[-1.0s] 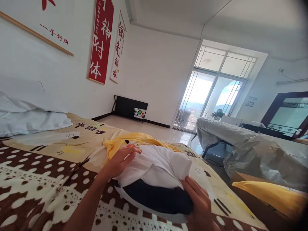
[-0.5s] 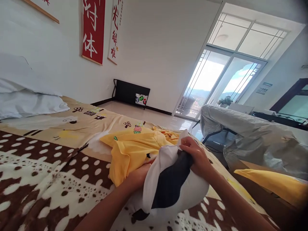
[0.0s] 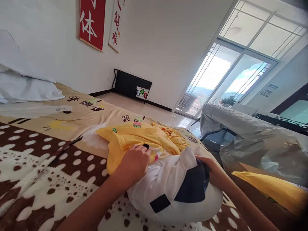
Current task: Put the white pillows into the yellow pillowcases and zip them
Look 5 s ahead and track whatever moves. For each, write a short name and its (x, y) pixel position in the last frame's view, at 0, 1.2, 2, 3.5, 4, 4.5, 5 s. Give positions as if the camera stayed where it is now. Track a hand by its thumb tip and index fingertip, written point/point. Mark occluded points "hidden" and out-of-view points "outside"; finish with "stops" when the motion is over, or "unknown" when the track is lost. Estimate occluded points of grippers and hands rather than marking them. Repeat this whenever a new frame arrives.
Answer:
white pillow: (174, 188) (162, 187) (163, 190) (163, 185) (164, 182) (165, 182) (171, 196)
yellow pillowcase: (135, 141) (130, 143) (132, 143) (132, 144) (135, 143) (131, 144) (138, 149)
left hand: (149, 155)/(148, 156) (146, 154)/(143, 157) (148, 151)/(150, 150) (155, 150)/(153, 156) (161, 161)/(150, 162) (146, 168)/(153, 162) (148, 174)/(153, 166)
right hand: (196, 166)/(187, 160) (171, 159)/(165, 162) (171, 165)/(163, 161) (164, 153)/(163, 155) (170, 151)/(168, 151) (170, 150)/(167, 149) (170, 197)/(167, 166)

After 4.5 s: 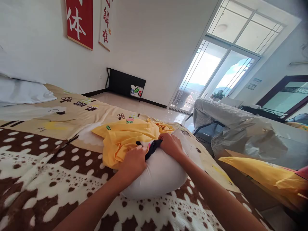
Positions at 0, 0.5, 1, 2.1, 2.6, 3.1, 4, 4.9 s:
white pillow: (158, 168) (162, 178) (165, 173) (169, 168) (177, 172) (180, 160) (172, 162) (202, 182)
yellow pillowcase: (126, 138) (132, 141) (135, 141) (136, 136) (136, 138) (134, 138) (132, 134) (134, 133)
left hand: (140, 158)/(147, 153) (142, 162)/(146, 155) (154, 160)/(157, 156) (147, 148)/(147, 150) (147, 160)/(150, 154) (141, 157)/(142, 158) (233, 166)/(216, 163) (169, 149)/(174, 151)
right hand: (161, 141)/(159, 141) (160, 178)/(158, 154) (157, 160)/(157, 156) (172, 149)/(171, 142) (179, 155)/(177, 148) (142, 181)/(143, 165) (188, 156)/(187, 145) (177, 176)/(179, 159)

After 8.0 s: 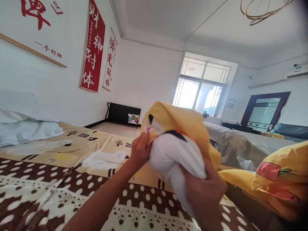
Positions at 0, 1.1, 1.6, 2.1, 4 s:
white pillow: (177, 162) (106, 225) (100, 215) (117, 191) (115, 180)
yellow pillowcase: (180, 123) (134, 170) (126, 170) (110, 148) (136, 149)
left hand: (149, 141)/(150, 144) (126, 174)/(124, 181) (82, 156)/(77, 163) (80, 118)/(82, 123) (111, 162)/(107, 168)
right hand: (171, 159)/(176, 158) outside/(122, 226) (124, 230)/(114, 210) (149, 177)/(140, 178) (109, 153)/(104, 150)

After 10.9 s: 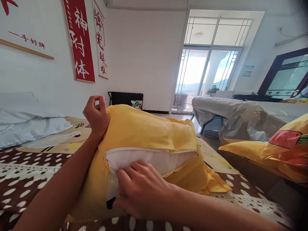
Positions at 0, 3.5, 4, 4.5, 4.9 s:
white pillow: (147, 160) (194, 210) (123, 208) (150, 212) (148, 217)
yellow pillowcase: (147, 154) (142, 169) (144, 155) (150, 169) (152, 172)
right hand: (114, 202)/(123, 182) (229, 97)/(238, 110) (243, 106)/(245, 115) (209, 121)/(211, 127) (203, 140)/(193, 138)

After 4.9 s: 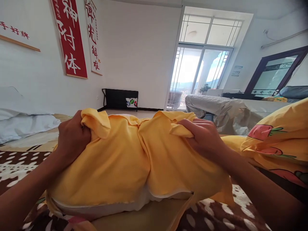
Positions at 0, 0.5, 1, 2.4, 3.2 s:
white pillow: (130, 204) (116, 183) (115, 169) (121, 180) (129, 167)
yellow pillowcase: (137, 164) (138, 148) (127, 150) (128, 144) (133, 146)
left hand: (86, 124)/(85, 122) (71, 120)/(64, 120) (75, 114)/(69, 123) unknown
right hand: (185, 133)/(177, 131) (228, 103)/(232, 112) (173, 154)/(170, 148) (183, 179)/(183, 185) (174, 181)/(180, 184)

